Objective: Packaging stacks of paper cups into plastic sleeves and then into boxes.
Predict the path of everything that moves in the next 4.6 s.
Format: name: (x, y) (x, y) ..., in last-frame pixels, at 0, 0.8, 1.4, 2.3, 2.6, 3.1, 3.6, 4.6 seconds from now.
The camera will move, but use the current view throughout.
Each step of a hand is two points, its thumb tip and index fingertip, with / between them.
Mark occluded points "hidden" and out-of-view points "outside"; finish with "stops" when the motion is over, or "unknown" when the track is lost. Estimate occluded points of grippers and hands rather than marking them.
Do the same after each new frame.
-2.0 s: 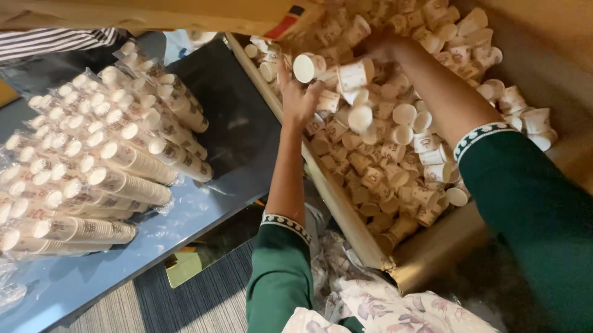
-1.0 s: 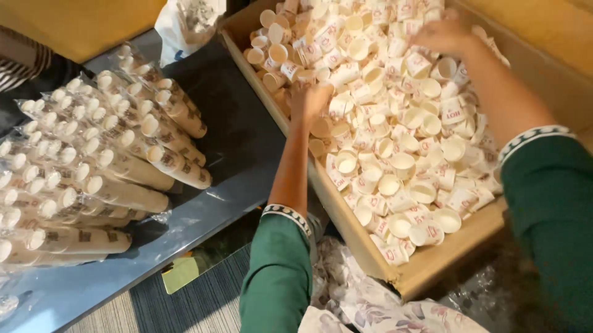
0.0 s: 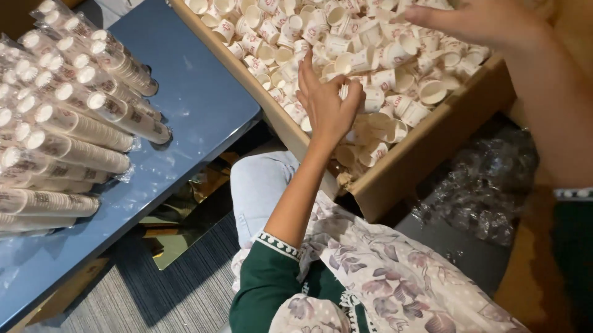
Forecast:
bunch of clear plastic sleeves: (486, 171) (486, 171) (476, 157) hidden hidden hidden hidden hidden
bunch of clear plastic sleeves: hidden (448, 198) (448, 198) (448, 198) (448, 198) (448, 198) (470, 193) (491, 188)
left hand: (355, 85)/(349, 85) (357, 99)/(339, 113) (357, 98)/(341, 114) (362, 101)/(345, 116) (360, 101)/(343, 115) (366, 100)/(347, 114) (374, 105)/(353, 116) (387, 94)/(365, 105)
right hand: (405, 30)/outside (448, 161)/(484, 119) (454, 153)/(473, 131) unknown

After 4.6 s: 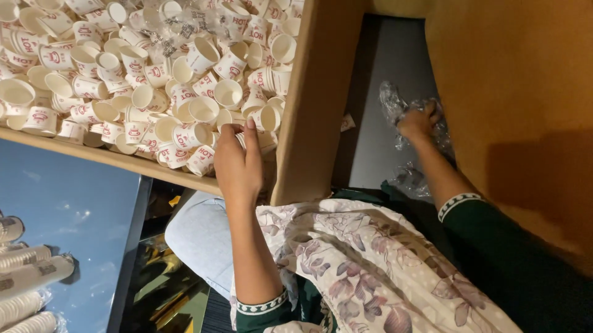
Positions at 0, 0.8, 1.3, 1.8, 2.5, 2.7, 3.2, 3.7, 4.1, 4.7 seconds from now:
stack of paper cups: hidden hidden hidden hidden (249, 127) (245, 125) (231, 141) (227, 144) (243, 145) (190, 144)
bunch of clear plastic sleeves: (414, 118) (404, 142) (336, 121) (244, 94) hidden hidden hidden hidden hidden hidden
white printed paper cup: (347, 122) (347, 122) (347, 122) (347, 122) (379, 124) (382, 82) (217, 142) hidden hidden hidden
clear plastic sleeve: hidden hidden hidden hidden hidden hidden (340, 140) (340, 140) (396, 160) hidden
left hand: (250, 121)/(243, 136) (261, 116)/(252, 131) (248, 129)/(244, 140) (250, 127)/(248, 127) (225, 127)/(234, 119) (222, 128)/(232, 121) (204, 139)/(224, 118) (232, 140)/(229, 125) (241, 139)/(236, 127) (184, 144)/(178, 133)
right hand: (400, 125)/(409, 116) (422, 145)/(425, 124) unknown

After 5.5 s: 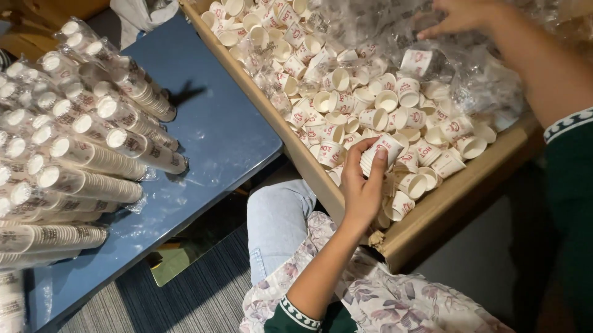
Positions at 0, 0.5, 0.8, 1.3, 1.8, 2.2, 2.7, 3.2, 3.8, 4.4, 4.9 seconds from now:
stack of paper cups: (381, 154) (382, 161) (382, 158) (362, 147) (363, 144) (375, 157) (381, 158) (373, 154) (372, 144) (373, 149) (369, 156)
white printed paper cup: hidden hidden hidden (406, 83) (379, 122) hidden hidden hidden hidden hidden hidden
white printed paper cup: hidden hidden hidden hidden hidden hidden (383, 123) (374, 142) hidden hidden hidden
left hand: (382, 152)/(377, 141) (385, 156)/(378, 146) (386, 155)/(374, 144) (362, 150)/(351, 139) (359, 148)/(353, 131) (375, 153)/(380, 142) (378, 155)/(383, 154) (373, 153)/(362, 137) (379, 145)/(364, 134) (376, 147)/(369, 138) (373, 154)/(360, 143)
right hand: (421, 41)/(428, 20) (426, 41)/(427, 21) (403, 93)/(391, 88) (401, 100)/(398, 75) (384, 134)/(372, 103) (383, 129)/(361, 128) (395, 127)/(400, 125) (406, 135)/(393, 130) (387, 117)/(401, 114) (391, 115)/(383, 107) (376, 125)/(366, 111)

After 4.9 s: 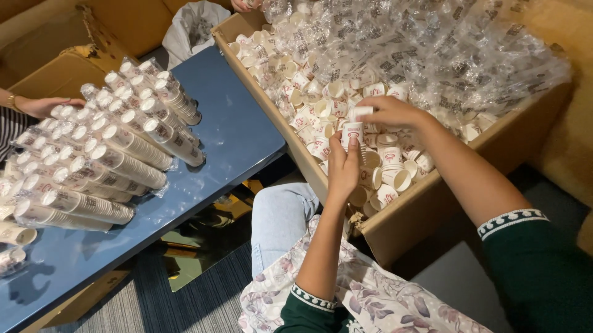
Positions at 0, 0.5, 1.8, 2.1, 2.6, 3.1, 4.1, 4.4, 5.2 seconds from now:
stack of paper cups: (352, 142) (359, 142) (357, 138) (355, 137) (358, 139) (356, 135) (357, 138) (367, 145) (350, 137)
white printed paper cup: (361, 113) (362, 135) hidden hidden hidden hidden hidden hidden hidden
white printed paper cup: hidden hidden hidden hidden hidden hidden (372, 90) (370, 127) hidden
left hand: (354, 137)/(345, 132) (365, 140)/(346, 126) (347, 140)/(344, 131) (360, 133)/(360, 135) (361, 134)/(358, 139) (357, 133)/(350, 123) (357, 136)/(349, 125) (369, 142)/(359, 134) (347, 139)/(343, 124)
right hand: (363, 124)/(356, 113) (353, 121)/(338, 131) (377, 107)/(370, 113) (363, 105)/(360, 109) (358, 101)/(363, 99) (364, 92)/(360, 99) (374, 65)/(365, 91) (356, 115)/(361, 125) (349, 118)/(342, 106)

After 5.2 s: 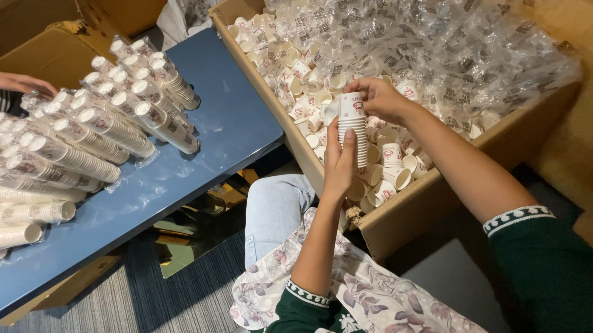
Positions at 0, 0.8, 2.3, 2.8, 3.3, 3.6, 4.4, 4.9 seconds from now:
stack of paper cups: (352, 129) (354, 127) (359, 125) (356, 122) (369, 131) (362, 124) (377, 131) (371, 125)
white printed paper cup: hidden hidden (368, 82) (383, 77) (375, 116) hidden hidden hidden
left hand: (349, 131)/(345, 115) (354, 129)/(342, 116) (360, 137)/(346, 110) (356, 134)/(344, 110) (369, 143)/(360, 122) (363, 139)/(349, 110) (375, 148)/(367, 121) (368, 141)/(359, 111)
right hand: (351, 109)/(345, 97) (363, 88)/(349, 85) (387, 69)/(366, 78) (396, 70)/(389, 83) (371, 101)/(375, 110) (373, 92)/(371, 93) (365, 96)/(337, 102) (384, 105)/(391, 98)

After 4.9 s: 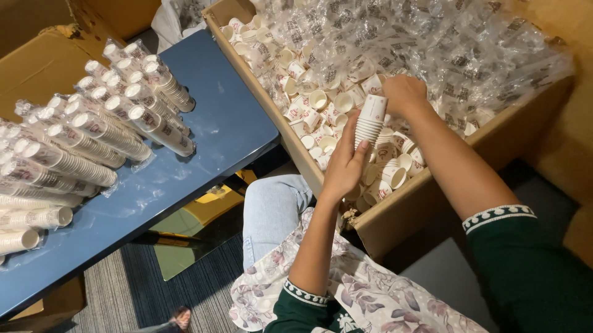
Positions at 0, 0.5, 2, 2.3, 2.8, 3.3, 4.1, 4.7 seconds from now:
stack of paper cups: (370, 124) (356, 123) (359, 114) (372, 108) (338, 97) (219, 112) (205, 128) (205, 128)
clear printed plastic sleeve: hidden hidden hidden hidden hidden (370, 65) (337, 36) (242, 91)
left hand: (367, 140)/(358, 110) (354, 136)/(337, 110) (358, 139)/(340, 107) (366, 139)/(352, 108) (350, 131)/(327, 105) (242, 132)/(214, 122) (242, 135)/(204, 136) (231, 132)/(231, 131)
right hand: (382, 105)/(389, 98) (381, 86)/(378, 87) (372, 84)/(393, 51) (400, 49)/(370, 69) (405, 48)/(365, 58) (396, 43)/(383, 53) (340, 32)/(335, 27) (303, 39)/(261, 78)

